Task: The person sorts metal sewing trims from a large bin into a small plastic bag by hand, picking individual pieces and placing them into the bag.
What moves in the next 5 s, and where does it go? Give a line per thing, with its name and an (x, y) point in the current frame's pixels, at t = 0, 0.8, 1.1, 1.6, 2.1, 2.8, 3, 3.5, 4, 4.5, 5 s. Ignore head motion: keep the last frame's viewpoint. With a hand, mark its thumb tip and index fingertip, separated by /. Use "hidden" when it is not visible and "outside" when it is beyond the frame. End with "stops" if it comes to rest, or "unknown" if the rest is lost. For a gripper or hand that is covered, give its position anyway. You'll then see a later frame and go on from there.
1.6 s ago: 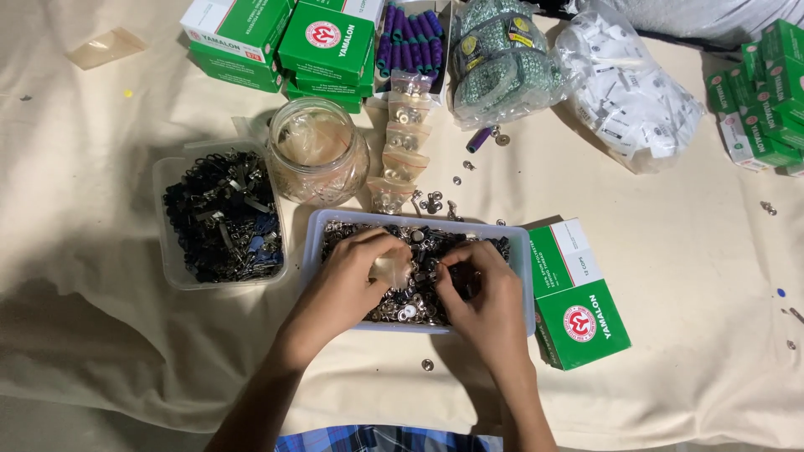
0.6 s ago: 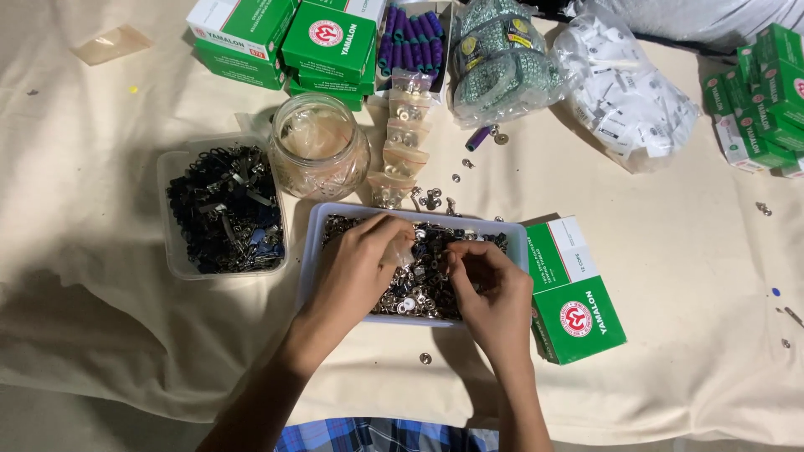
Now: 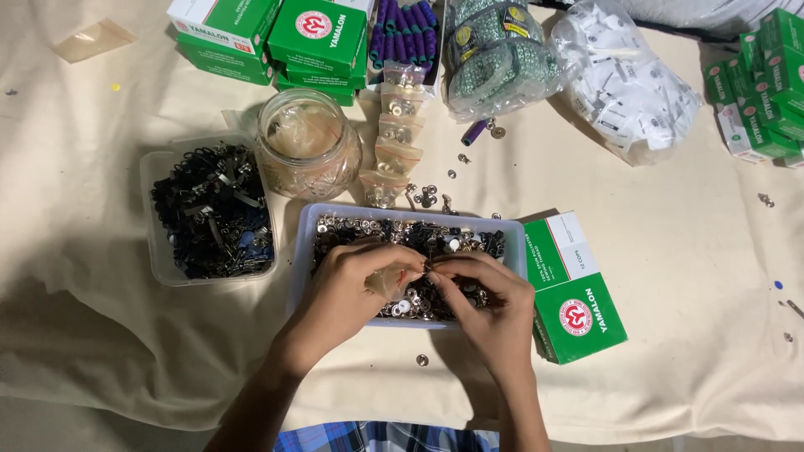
small clear plastic zip bag: (387, 281) (390, 275) (390, 286) (388, 281) (388, 282) (381, 276) (382, 276) (386, 274) (385, 272) (375, 259) (377, 261)
left hand: (413, 274)/(423, 270) (424, 283)/(422, 260) (426, 288)/(423, 276) (422, 286)/(422, 271) (423, 287)/(428, 266) (417, 281)/(417, 264) (410, 279)/(411, 270) (422, 292)/(420, 256) (412, 284)/(408, 265) (389, 247)/(375, 245) (403, 256)/(410, 249)
right hand: (431, 275)/(433, 272) (442, 281)/(445, 280) (437, 286)/(443, 285) (429, 289)/(435, 288) (432, 285)/(433, 279) (430, 274)/(426, 265) (422, 280)/(419, 269) (440, 268)/(439, 262) (427, 280)/(418, 259) (408, 288)/(429, 253) (405, 281)/(416, 260)

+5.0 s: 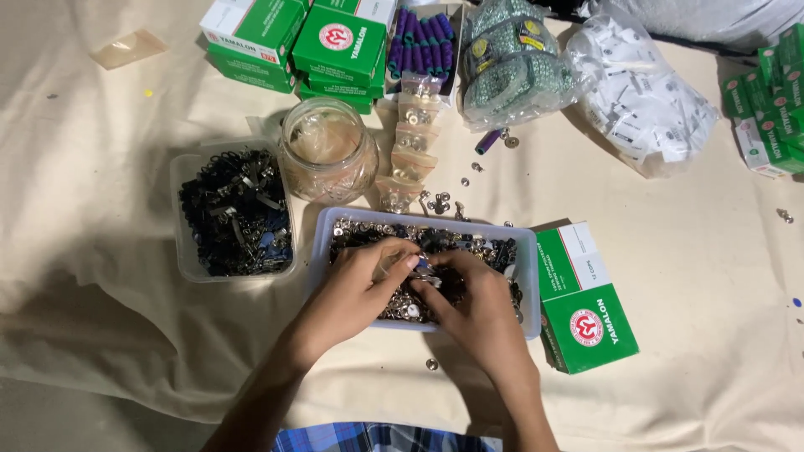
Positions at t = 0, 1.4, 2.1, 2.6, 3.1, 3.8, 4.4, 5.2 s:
small clear plastic zip bag: (388, 264) (351, 236) (370, 246) (385, 271) (376, 270) (378, 272) (376, 269) (386, 268)
left hand: (414, 260)/(421, 253) (358, 220)/(361, 218) (379, 231)/(377, 224) (410, 270)/(414, 258) (406, 270)/(408, 257) (406, 263)/(419, 261) (408, 271)/(413, 252) (386, 277)/(401, 256)
right hand: (416, 284)/(426, 264) (373, 288)/(384, 249) (420, 272)/(411, 259) (432, 259)/(422, 243) (421, 269)/(424, 255) (419, 276)/(422, 270) (425, 269)/(428, 260) (531, 252)/(523, 250)

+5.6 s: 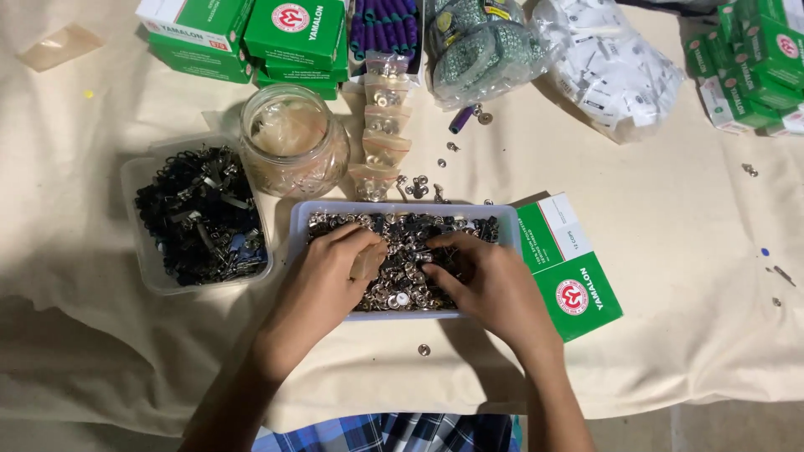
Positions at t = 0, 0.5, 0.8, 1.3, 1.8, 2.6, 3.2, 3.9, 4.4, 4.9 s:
left hand: (363, 267)/(383, 251) (385, 256)/(392, 247) (371, 244)/(379, 255) (392, 276)/(393, 251) (379, 239)/(390, 238) (395, 260)/(400, 237) (391, 257)/(404, 257) (395, 263)/(407, 252) (397, 268)/(407, 252) (404, 282)/(407, 257)
right hand: (432, 275)/(430, 250) (440, 289)/(436, 279) (420, 293)/(418, 278) (458, 264)/(462, 248) (442, 259)/(432, 249) (418, 257)/(413, 250) (424, 254)/(418, 246) (413, 274)/(409, 259) (418, 272)/(417, 264) (415, 272)/(415, 264)

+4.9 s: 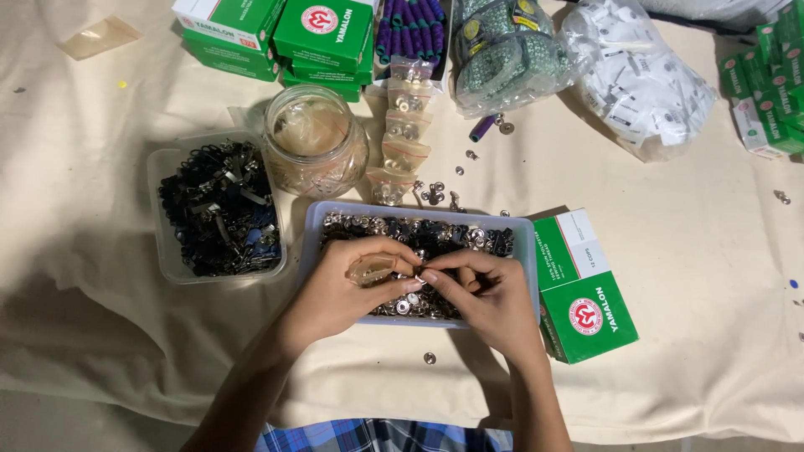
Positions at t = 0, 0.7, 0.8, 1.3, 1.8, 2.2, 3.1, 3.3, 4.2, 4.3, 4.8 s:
small clear plastic zip bag: (373, 269) (372, 265) (372, 263) (371, 261) (385, 278) (389, 274) (378, 269) (381, 268) (373, 245) (376, 245) (367, 244)
left hand: (415, 288)/(420, 262) (405, 274)/(409, 246) (402, 270)/(400, 242) (403, 270)/(392, 245) (419, 297)/(410, 279) (419, 298)/(423, 253) (403, 281)/(409, 252) (409, 280)/(402, 265) (395, 243)/(387, 216) (395, 243)/(395, 229) (387, 239)/(391, 229)
right hand: (427, 278)/(427, 270) (427, 277)/(420, 264) (427, 278)/(421, 265) (426, 276)/(422, 265) (433, 280)/(432, 274) (461, 272)/(438, 243) (406, 275)/(392, 244) (416, 272)/(405, 246) (424, 276)/(418, 261) (433, 276)/(432, 265) (440, 274)/(432, 261)

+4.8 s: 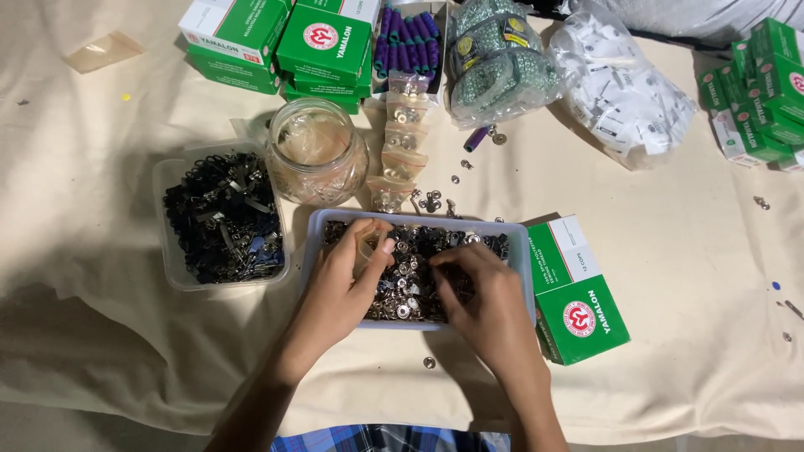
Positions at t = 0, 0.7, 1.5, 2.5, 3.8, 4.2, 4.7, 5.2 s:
small clear plastic zip bag: (368, 249) (369, 252) (384, 275) (373, 261) (381, 261) (386, 267) (377, 261) (384, 265)
left hand: (388, 244)/(391, 234) (386, 240)/(394, 242) (402, 274)/(408, 267) (393, 251)/(400, 250) (389, 253)/(400, 232) (402, 260)/(409, 250) (388, 246)/(396, 238) (399, 254)/(408, 249)
right hand: (438, 277)/(431, 265) (430, 281)/(425, 268) (443, 275)/(444, 260) (448, 268)/(450, 260) (440, 254)/(438, 238) (458, 260)/(444, 247) (462, 255)/(451, 242) (484, 265)/(470, 249)

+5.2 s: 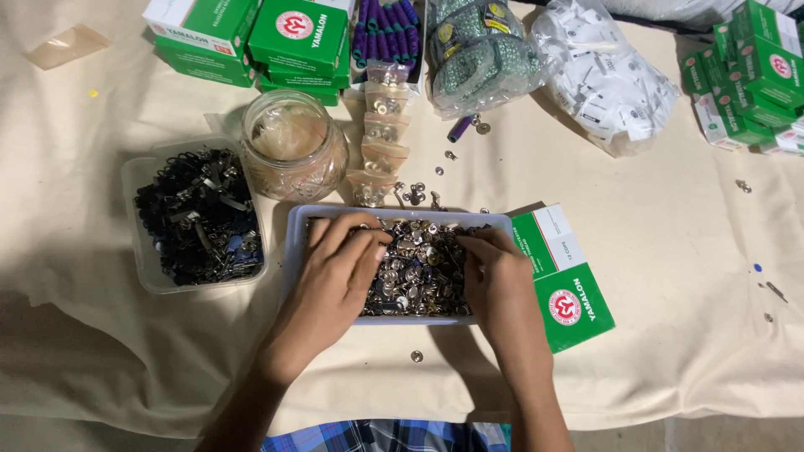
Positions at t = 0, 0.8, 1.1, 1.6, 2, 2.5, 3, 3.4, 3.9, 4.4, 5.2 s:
small clear plastic zip bag: (366, 260) (373, 279) (359, 275) (363, 274) (364, 281) (348, 254) (366, 256) (370, 259) (377, 269) (349, 238) (366, 261)
left hand: (380, 248)/(390, 242) (393, 272)/(405, 261) (382, 261)/(394, 264) (387, 268)/(394, 263) (361, 287)/(378, 277) (383, 250)/(358, 248) (395, 265)/(383, 242) (390, 268)/(388, 242) (395, 285)/(397, 248) (368, 238)/(366, 226) (380, 275)/(381, 259)
right hand: (468, 256)/(454, 241) (422, 267)/(416, 257) (403, 270)/(403, 248) (414, 263)/(413, 256) (387, 303)/(373, 283) (423, 246)/(419, 224) (423, 251)/(420, 237) (428, 249)/(424, 241) (401, 271)/(400, 264) (390, 298)/(393, 285) (400, 280)/(399, 269)

